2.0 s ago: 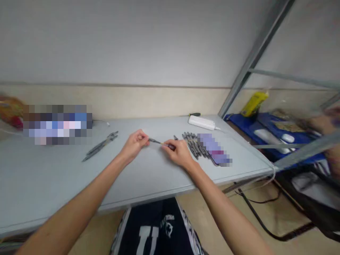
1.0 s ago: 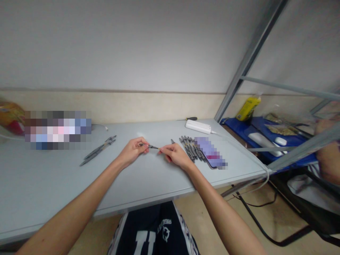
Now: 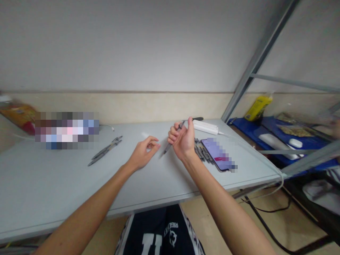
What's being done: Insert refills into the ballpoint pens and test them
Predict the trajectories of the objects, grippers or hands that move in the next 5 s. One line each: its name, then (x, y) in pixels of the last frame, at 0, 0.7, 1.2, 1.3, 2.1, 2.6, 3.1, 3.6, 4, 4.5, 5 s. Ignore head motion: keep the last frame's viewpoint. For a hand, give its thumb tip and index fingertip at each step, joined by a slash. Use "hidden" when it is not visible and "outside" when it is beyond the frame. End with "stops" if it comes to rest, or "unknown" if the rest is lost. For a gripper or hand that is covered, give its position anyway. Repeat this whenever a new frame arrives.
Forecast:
gray ballpoint pen: (172, 140) (178, 140) (178, 142) (178, 142) (179, 141) (179, 141) (173, 148) (177, 149) (180, 150) (184, 152) (184, 152)
gray ballpoint pen: (105, 152) (105, 152) (105, 152) (105, 152) (105, 152) (105, 152) (105, 152) (105, 152) (102, 155) (107, 156) (156, 147)
left hand: (160, 145)/(159, 142) (154, 147)/(155, 148) stops
right hand: (189, 116)/(178, 127) (185, 113)/(182, 128) (184, 118)/(184, 129) (184, 118)/(184, 128) (182, 116)/(183, 128) (182, 117)/(183, 128) (170, 133)/(165, 133) (174, 143)/(175, 144) (178, 141)/(178, 139) (163, 150)/(161, 147) (156, 154)/(156, 149)

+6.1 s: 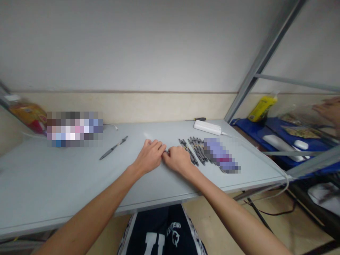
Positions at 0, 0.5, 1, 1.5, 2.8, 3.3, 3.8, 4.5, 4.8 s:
gray ballpoint pen: (166, 151) (164, 151) (167, 148) (167, 149) (166, 149) (166, 146) (162, 142) stops
left hand: (161, 153)/(163, 152) (159, 151)/(160, 153) (165, 152)/(164, 149) (164, 149)/(165, 150) (163, 148)/(163, 150) (163, 146)/(163, 144) (158, 138)/(156, 141) (155, 137)/(153, 140) (154, 136)/(153, 139)
right hand: (165, 151)/(170, 154) (164, 150)/(168, 153) (170, 145)/(172, 150) (171, 145)/(173, 150) (171, 145)/(173, 149) (171, 146)/(173, 148) (166, 145)/(168, 145) stops

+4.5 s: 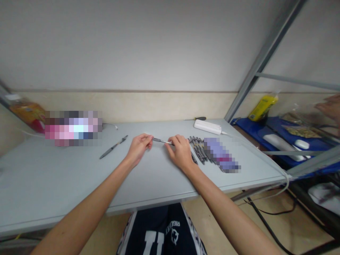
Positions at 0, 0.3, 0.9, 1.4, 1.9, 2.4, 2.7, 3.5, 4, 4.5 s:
gray ballpoint pen: (161, 141) (160, 140) (160, 140) (157, 140) (152, 136) (152, 137) (152, 137) (160, 141) stops
left hand: (155, 136)/(153, 139) (154, 136)/(153, 139) (153, 136)/(152, 139) (149, 132)/(147, 143) (144, 132)/(144, 138) (145, 132)/(145, 138) (145, 132)/(145, 138) (154, 136)/(152, 141) (154, 137)/(152, 137) (151, 135)/(150, 135)
right hand: (166, 144)/(168, 142) (167, 144)/(167, 144) (167, 143)/(167, 140) (170, 143)/(169, 142) (176, 140)/(173, 139) (175, 140)/(172, 139) (175, 140)/(173, 139) (169, 143)/(167, 141) (167, 143)/(165, 144) (171, 139)/(172, 149)

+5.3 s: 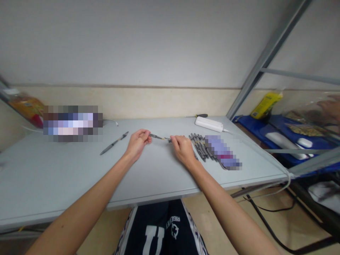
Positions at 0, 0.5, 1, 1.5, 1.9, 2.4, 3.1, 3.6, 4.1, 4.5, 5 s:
gray ballpoint pen: (159, 137) (158, 136) (158, 138) (161, 136) (162, 135) (165, 138) (168, 138) (165, 137) (169, 137) (173, 139) (180, 139)
left hand: (152, 131)/(151, 133) (151, 131)/(150, 133) (152, 133)/(150, 135) (156, 135)/(151, 136) (158, 137)/(156, 132) (158, 138)/(158, 138) (159, 143)/(163, 143) (158, 137)/(159, 138) (158, 141)/(163, 141) (165, 146)/(168, 145) (161, 141)/(162, 141)
right hand: (171, 137)/(170, 144) (168, 139)/(171, 146) (167, 140)/(167, 140) (173, 134)/(174, 145) (174, 132)/(174, 144) (176, 132)/(177, 144) (177, 133)/(184, 143) (176, 130)/(177, 142) (179, 130)/(184, 142) (183, 126)/(181, 134) (191, 114)/(185, 126)

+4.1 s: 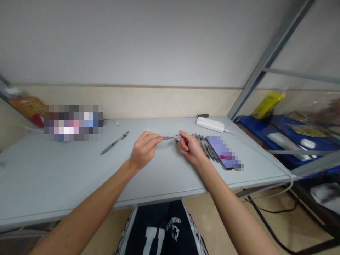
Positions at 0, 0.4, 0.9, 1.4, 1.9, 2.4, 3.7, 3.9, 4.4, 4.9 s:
gray ballpoint pen: (169, 137) (174, 139) (181, 139) (182, 139) (182, 141) (182, 139) (173, 149) (174, 150) (176, 150) (179, 150)
left hand: (158, 141)/(164, 141) (166, 147)/(169, 145) (162, 142)/(162, 141) (161, 141)/(161, 144) (161, 142)/(161, 145) (161, 142)/(161, 145) (159, 142)/(159, 145) (158, 142)/(159, 144) (158, 143)/(159, 146) (145, 138)/(144, 133)
right hand: (180, 130)/(185, 142) (184, 126)/(182, 134) (193, 114)/(186, 126) (189, 115)/(188, 127) (185, 117)/(188, 127) (185, 116)/(187, 127) (165, 139)/(163, 141) (167, 143)/(168, 142) (177, 141)/(177, 141) (175, 142)/(175, 140)

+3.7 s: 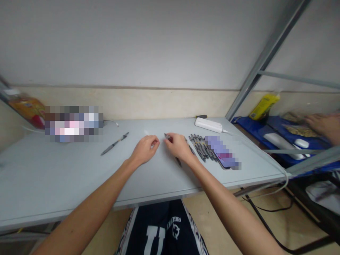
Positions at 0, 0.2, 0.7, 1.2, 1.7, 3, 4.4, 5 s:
gray ballpoint pen: (173, 149) (174, 150) (176, 150) (178, 150) (181, 150) hidden hidden hidden
gray ballpoint pen: (115, 143) (115, 143) (115, 143) (115, 143) (114, 145) (164, 144) (162, 148) (165, 144)
left hand: (159, 142)/(159, 145) (158, 142)/(159, 145) (157, 143)/(159, 146) (145, 139)/(144, 134) (131, 140)/(133, 134) (163, 146)/(165, 142) (154, 150)/(156, 152) (163, 142)/(161, 149)
right hand: (164, 139)/(163, 141) (167, 143)/(168, 142) (177, 141)/(177, 141) (175, 143)/(175, 140) (157, 155)/(157, 147) (167, 145)/(165, 145) (169, 148)/(168, 149) (171, 144)/(172, 145)

